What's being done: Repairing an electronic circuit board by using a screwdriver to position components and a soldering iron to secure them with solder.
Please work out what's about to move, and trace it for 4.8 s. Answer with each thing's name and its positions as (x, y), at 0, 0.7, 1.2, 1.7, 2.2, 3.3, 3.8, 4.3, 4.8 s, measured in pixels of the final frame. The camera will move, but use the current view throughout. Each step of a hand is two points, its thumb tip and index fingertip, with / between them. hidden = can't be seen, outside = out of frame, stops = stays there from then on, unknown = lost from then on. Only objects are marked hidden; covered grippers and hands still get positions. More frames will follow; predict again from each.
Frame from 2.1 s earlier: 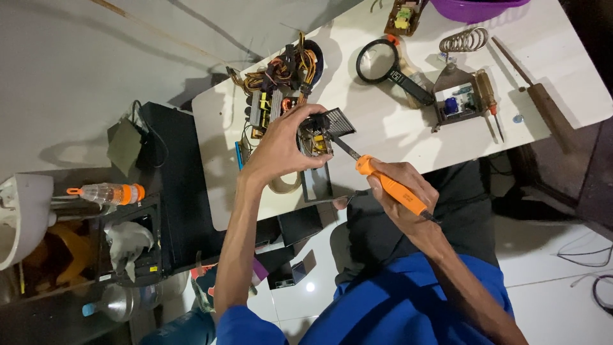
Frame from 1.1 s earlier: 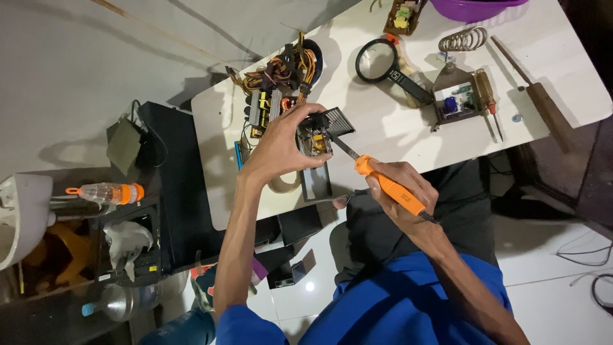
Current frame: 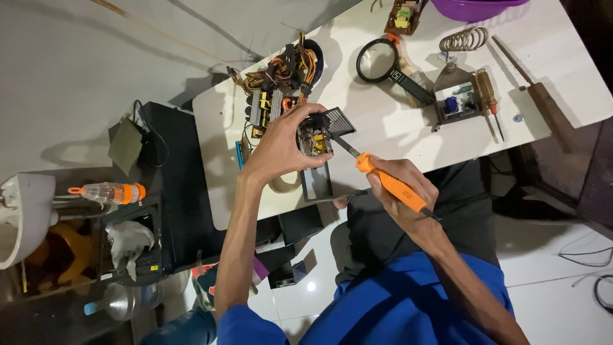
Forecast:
orange soldering iron: (375, 171) (377, 173) (377, 171) (408, 169) (410, 172) (385, 171) (394, 172) (414, 166) (426, 163)
thin piece of solder wire: hidden hidden hidden hidden hidden (281, 159) (281, 159) (289, 151) (260, 159)
left hand: (325, 160)/(328, 111) (326, 160)/(328, 110) (326, 161)/(328, 112) (326, 162)/(328, 112) (328, 165)/(329, 115) (321, 199)/(287, 173) (290, 167)/(281, 158) (299, 152)/(295, 152) (266, 162)/(258, 155)
right hand: (371, 170)/(372, 157) (371, 171)/(376, 160) (371, 171)/(373, 160) (406, 161)/(406, 162) (400, 169)/(412, 159) (357, 192)/(376, 181) (374, 191)/(386, 181) (395, 185)/(406, 176) (399, 183)/(414, 175)

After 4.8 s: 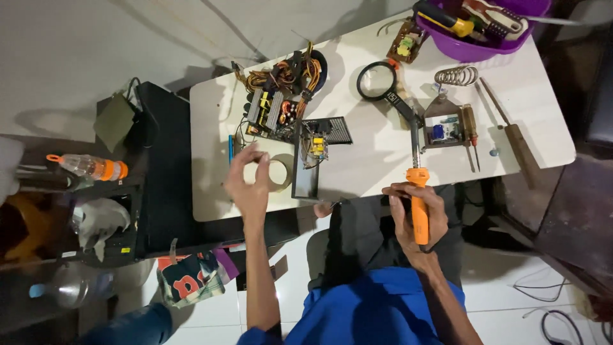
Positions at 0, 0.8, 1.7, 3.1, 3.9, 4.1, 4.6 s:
orange soldering iron: (418, 179) (391, 199) (389, 177) (386, 194) (391, 187) (389, 185) (392, 152)
thin piece of solder wire: (263, 150) (358, 214) (357, 202) (329, 130) (328, 128) (330, 128) (360, 160)
left hand: (266, 155)/(259, 147) (356, 212)/(354, 214) (356, 207)/(357, 205) (321, 129)/(326, 126) (318, 130)/(319, 128) (320, 129)/(325, 128) (347, 157)/(351, 148)
right hand: (390, 194)/(405, 188) (360, 207)/(378, 200) (368, 197)/(379, 187) (390, 201)/(400, 177) (390, 191)/(397, 183) (389, 190)/(396, 179) (360, 166)/(380, 149)

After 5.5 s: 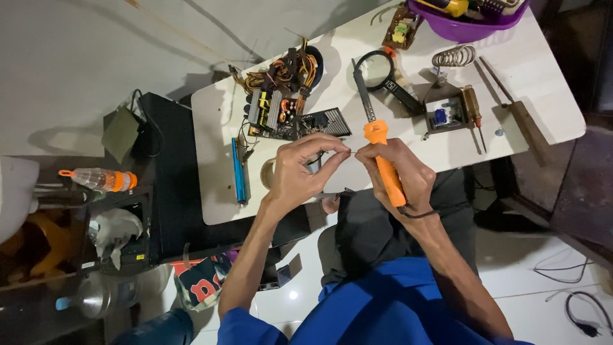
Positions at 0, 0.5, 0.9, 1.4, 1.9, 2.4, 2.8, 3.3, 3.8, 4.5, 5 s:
orange soldering iron: (376, 134) (375, 135) (403, 165) (392, 171) (419, 127) (388, 125) (384, 127) (377, 130) (393, 150) (384, 174) (372, 176)
thin piece of solder wire: (352, 152) (347, 151) (321, 126) (341, 131) (365, 137) (355, 140) (353, 145) (348, 143) (326, 118) hidden hidden
left hand: (345, 152)/(349, 148) (332, 154)/(341, 150) (313, 132)/(318, 126) (313, 118)/(319, 119) (350, 142)/(358, 129) (347, 145)/(349, 132) (344, 146)/(350, 148) (341, 142)/(344, 142) (319, 119)/(320, 121) (317, 117)/(327, 117) (322, 118)/(329, 119)
right hand: (359, 161)/(363, 145) (365, 155)/(362, 151) (401, 180)/(422, 148) (394, 174)/(394, 162) (379, 154)/(401, 146) (363, 149)/(373, 139) (359, 146)/(371, 136) (353, 157)/(361, 146) (382, 163)/(399, 142) (375, 169)/(388, 172) (338, 201)/(360, 190)

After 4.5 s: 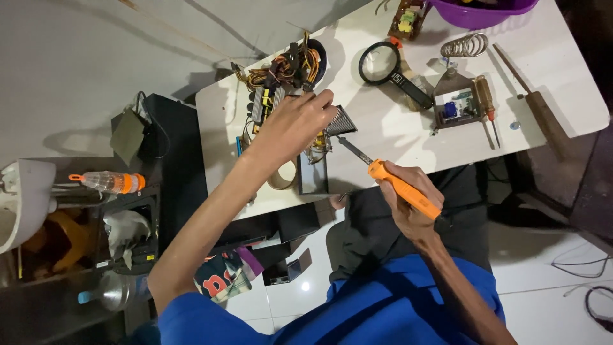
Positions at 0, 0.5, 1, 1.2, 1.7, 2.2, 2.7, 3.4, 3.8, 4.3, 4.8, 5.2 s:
orange soldering iron: (385, 175) (374, 177) (379, 164) (382, 161) (407, 160) (429, 115) (384, 108) (378, 165) (362, 162) (378, 141) (364, 137) (362, 186)
black metal casing with small circuit board: (320, 149) (320, 149) (320, 149) (320, 149) (320, 149) (320, 149) (320, 149) (319, 147) (317, 159) (339, 150) (327, 143) (326, 142)
thin piece of solder wire: hidden hidden hidden hidden hidden (373, 128) (354, 126) (302, 114) (280, 133) (289, 159) (301, 172) (308, 170)
left hand: (315, 117)/(326, 117) (320, 119)/(327, 119) (312, 121)/(318, 117) (316, 118)/(322, 115) (322, 113)/(330, 117) (362, 123)/(371, 116) (349, 125)/(355, 119) (299, 112)/(305, 110) (266, 136)/(272, 133) (280, 170)/(282, 167) (296, 178)/(296, 178) (306, 176)/(304, 181)
right hand: (375, 171)/(390, 174) (339, 203)/(361, 191) (352, 189)/(367, 175) (357, 184)/(368, 168) (415, 170)/(417, 143) (391, 140)/(405, 127) (359, 131)/(367, 128) (357, 184)/(367, 177) (353, 188)/(351, 170) (379, 155)/(377, 156) (353, 147)/(351, 138) (362, 192)/(365, 166)

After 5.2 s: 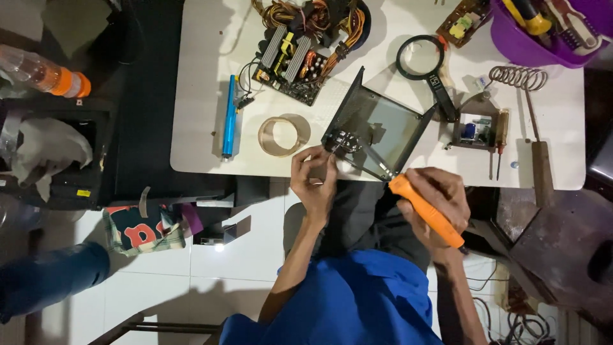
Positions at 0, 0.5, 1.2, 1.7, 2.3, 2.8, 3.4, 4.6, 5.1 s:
orange soldering iron: (403, 189) (408, 162) (402, 158) (399, 159) (397, 159) stops
left hand: (332, 156)/(328, 161) (331, 152)/(328, 157) (332, 150)/(328, 156) (332, 149)/(330, 156) (333, 148)/(330, 154) (335, 147)/(329, 155) (334, 147)/(331, 152) stops
right hand: (402, 195)/(415, 169) (406, 159)/(412, 153) (390, 155)/(400, 149) (391, 151)/(403, 144) (394, 145)/(403, 145) (382, 147)/(401, 141) (382, 147)/(400, 142) (381, 149)/(398, 146) (386, 145)/(397, 147)

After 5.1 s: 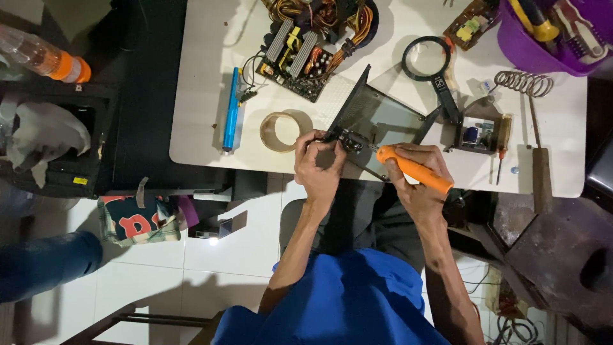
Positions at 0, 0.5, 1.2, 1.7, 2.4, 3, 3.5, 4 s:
thin piece of solder wire: (340, 138) (341, 137) (340, 138) (336, 140) (325, 140) (309, 139) stops
left hand: (336, 142)/(334, 146) (338, 142)/(334, 146) (337, 141)/(332, 145) (333, 145)/(329, 150) (315, 145)/(315, 142) (305, 141)/(307, 147) (360, 157)/(344, 149) (347, 155)/(353, 155)
right hand: (388, 144)/(399, 147) (387, 148)/(398, 148) (380, 160)/(396, 148) (388, 148)/(398, 149) (388, 157)/(397, 152) (388, 152)/(400, 148) (393, 149)/(404, 147) (397, 149)/(409, 144)

